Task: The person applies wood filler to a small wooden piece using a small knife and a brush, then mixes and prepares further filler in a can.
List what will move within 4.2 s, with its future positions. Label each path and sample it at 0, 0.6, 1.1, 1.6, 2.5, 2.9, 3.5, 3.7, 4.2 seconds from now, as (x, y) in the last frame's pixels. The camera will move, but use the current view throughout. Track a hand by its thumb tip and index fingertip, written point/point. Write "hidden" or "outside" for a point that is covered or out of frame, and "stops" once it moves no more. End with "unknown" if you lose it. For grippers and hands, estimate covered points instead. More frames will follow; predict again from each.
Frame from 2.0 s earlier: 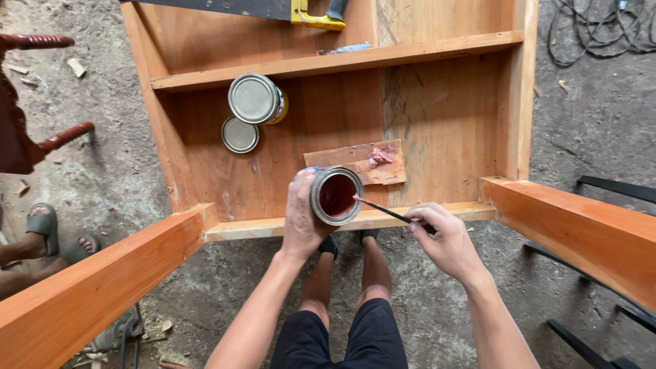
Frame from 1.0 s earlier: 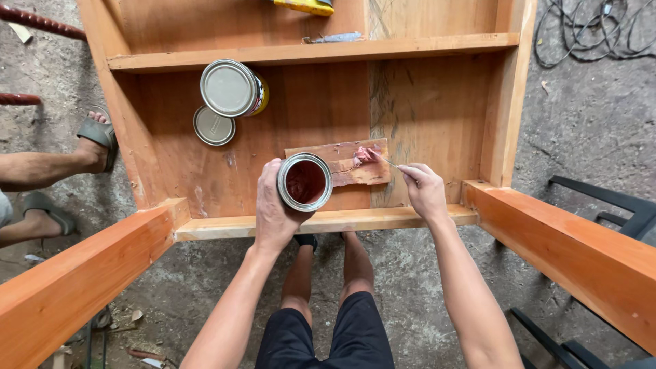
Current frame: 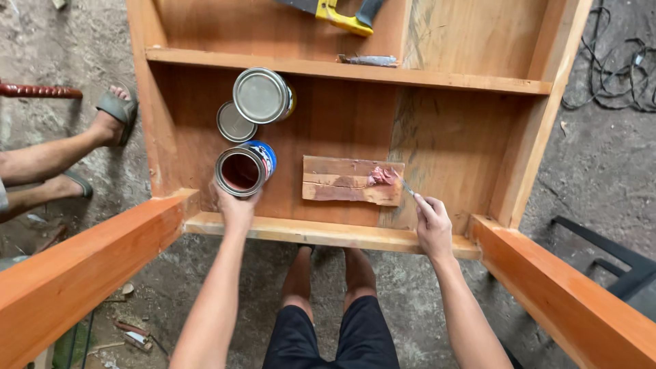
blue-label epoxy can: (246, 168) (254, 175) (261, 170) (251, 158) (232, 149) stops
round metal can lid: (236, 121) (238, 134) (242, 181) (242, 165) (225, 154) stops
small black-handled knife: (414, 196) (426, 228) (394, 233) (418, 267) (460, 332) (471, 311) (454, 321) (452, 339) (456, 312)
small wooden mixing board: (353, 180) (353, 180) (353, 180) (353, 180) (420, 256) (425, 269) stops
left hand: (259, 194)/(223, 178) (238, 134)/(243, 105) (257, 204)/(233, 155) (254, 187)/(225, 139) (372, 285)/(389, 241) (379, 296)/(401, 252) (380, 297)/(400, 250) (381, 297)/(401, 250) (376, 295)/(397, 250)
right hand: (419, 212)/(417, 200) (424, 244)/(435, 229) (390, 247)/(403, 232) (411, 281)/(431, 269) (449, 343)/(459, 335) (461, 325)/(470, 319) (443, 340)/(453, 327) (446, 350)/(464, 344) (446, 325)/(454, 315)

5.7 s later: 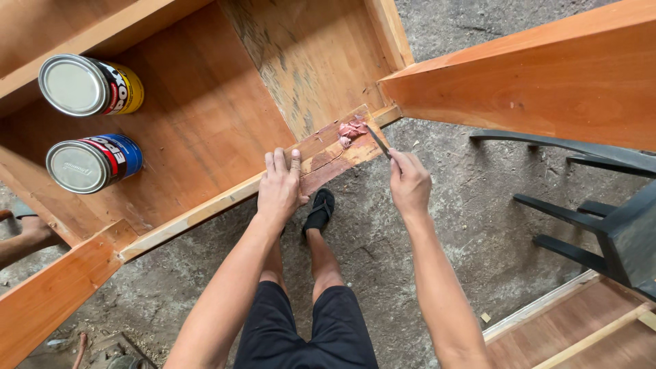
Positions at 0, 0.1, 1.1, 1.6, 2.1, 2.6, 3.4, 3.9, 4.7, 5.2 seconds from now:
yellow-label epoxy can: (94, 87) (94, 87) (94, 87) (94, 87) (94, 87) (94, 87) (90, 70) (104, 76) (317, 256) (329, 268)
round metal can lid: (74, 85) (74, 85) (74, 85) (74, 85) (62, 78) outside (37, 184) stops
small black-handled knife: (382, 146) (381, 144) (366, 196) (260, 142) (265, 125) (272, 119) (322, 176) (379, 261) hidden hidden
small wooden mixing board: (334, 151) (333, 149) (199, 67) (183, 100) (193, 131) stops
left hand: (303, 202)/(295, 149) (303, 200)/(294, 148) (208, 135)/(168, 82) (192, 146)/(159, 103) (80, 101)/(16, 46) (40, 96)/outside (83, 69)/outside (126, 175)/outside outside outside
right hand: (394, 160)/(393, 150) (389, 160)/(386, 151) (362, 211)/(373, 200) (261, 158)/(265, 154) (268, 142)/(270, 135) (281, 134)/(283, 130) (325, 189)/(327, 174) (378, 282)/(384, 266) outside outside

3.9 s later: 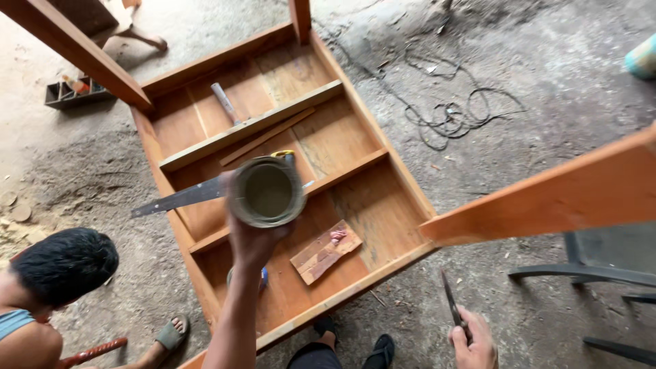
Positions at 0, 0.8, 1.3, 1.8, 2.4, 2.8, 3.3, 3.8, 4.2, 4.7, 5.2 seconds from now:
yellow-label epoxy can: (265, 192) (401, 284) (412, 289) (421, 284) (420, 284) (421, 277) (411, 272) (402, 258) (381, 228) (346, 205) (323, 199)
small black-handled knife: (454, 305) hidden hidden hidden hidden hidden hidden (463, 310) (440, 267) (378, 217) (350, 202)
left hand: (296, 220)/(241, 177) (443, 351)/(470, 326) (463, 356)/(502, 338) (470, 351)/(508, 330) (471, 340)/(510, 330) (467, 338)/(506, 324) (457, 323)/(487, 318) (440, 303)/(459, 296) (415, 264)/(394, 232) (353, 227)/(306, 181) (321, 214)/(270, 172)
right hand: (459, 325)/(459, 309) (489, 357)/(480, 349) (512, 358)/(503, 352) outside outside/(512, 368) (517, 362)/(510, 354) (495, 342)/(490, 331) (472, 315)/(461, 305) (454, 292)/(454, 269) (388, 240)/(390, 231) (363, 219)/(363, 214)

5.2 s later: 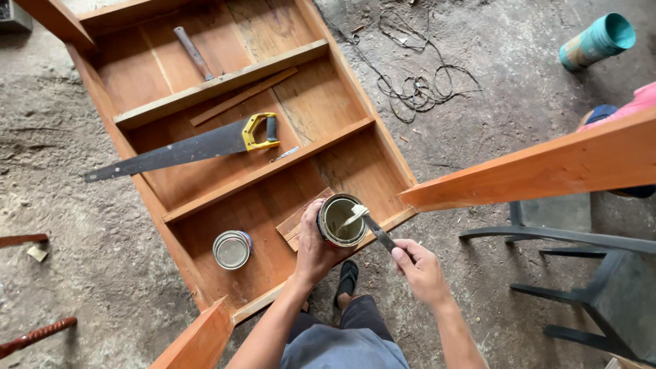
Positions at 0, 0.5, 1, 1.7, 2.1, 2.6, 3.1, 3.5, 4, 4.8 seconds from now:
yellow-label epoxy can: (341, 220) (335, 207) (323, 201) (319, 213) (320, 213) (319, 212) (320, 212) (322, 207) (324, 205) (322, 195)
small black-handled knife: (379, 234) (367, 219) (352, 211) (354, 189) (354, 189) (352, 192) (367, 174) (336, 202) (336, 208) (378, 195)
left hand: (355, 242)/(320, 201) (347, 218)/(315, 189) (335, 211)/(306, 185) (329, 222)/(302, 198) (330, 223)/(304, 197) (329, 222)/(303, 197) (328, 222)/(306, 195) (331, 218)/(316, 192) (332, 213)/(319, 188) (333, 205)/(307, 178)
right hand: (392, 252)/(388, 246) (371, 228)/(371, 216) (360, 217)/(356, 214) (360, 191)/(357, 187) (368, 195)/(357, 187) (366, 200)/(355, 189) (382, 182)/(374, 174) (344, 209)/(338, 202) (343, 207)/(343, 208) (392, 194)/(389, 189)

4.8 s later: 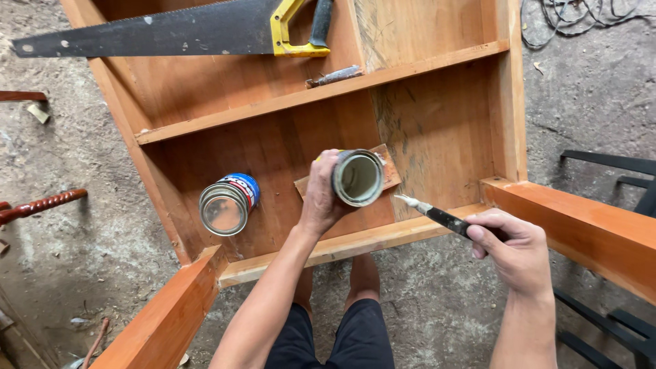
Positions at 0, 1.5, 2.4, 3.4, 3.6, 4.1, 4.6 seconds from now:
yellow-label epoxy can: (354, 177) (290, 157) stops
round metal can lid: (222, 213) (228, 215) (287, 155) (295, 164) stops
small black-handled knife: (444, 218) (407, 171) (425, 184) (479, 259) (469, 255) (470, 247) (444, 253)
small wooden mixing board: (346, 177) (346, 177) (346, 177) (427, 241) (424, 239) stops
left hand: (366, 198)/(338, 157) (258, 227)/(214, 202) (334, 189)/(312, 147) (392, 272)/(407, 230) (392, 272)/(406, 230) stops
right hand: (470, 229)/(468, 219) (427, 187)/(411, 174) (433, 198)/(437, 183) (485, 274)/(489, 270) (474, 267)/(477, 265) (475, 257)/(478, 253) (451, 267)/(453, 264)

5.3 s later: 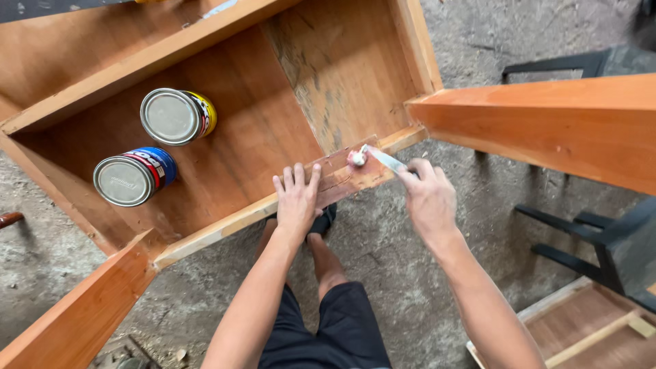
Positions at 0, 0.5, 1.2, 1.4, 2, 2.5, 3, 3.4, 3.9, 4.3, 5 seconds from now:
small black-handled knife: (397, 166) (383, 168) (378, 170) (390, 162) (387, 176) (397, 166) (394, 160) (392, 177) (383, 168) (378, 183) (380, 181)
right hand: (408, 182)/(402, 177) (396, 180)/(386, 175) (392, 180)/(381, 176) (400, 177)/(392, 171) (396, 187)/(387, 179) (408, 173)/(389, 167) (408, 176)/(390, 159) (404, 185)/(394, 178) (390, 174)/(389, 169) (387, 195)/(388, 191) (388, 188)/(382, 187)

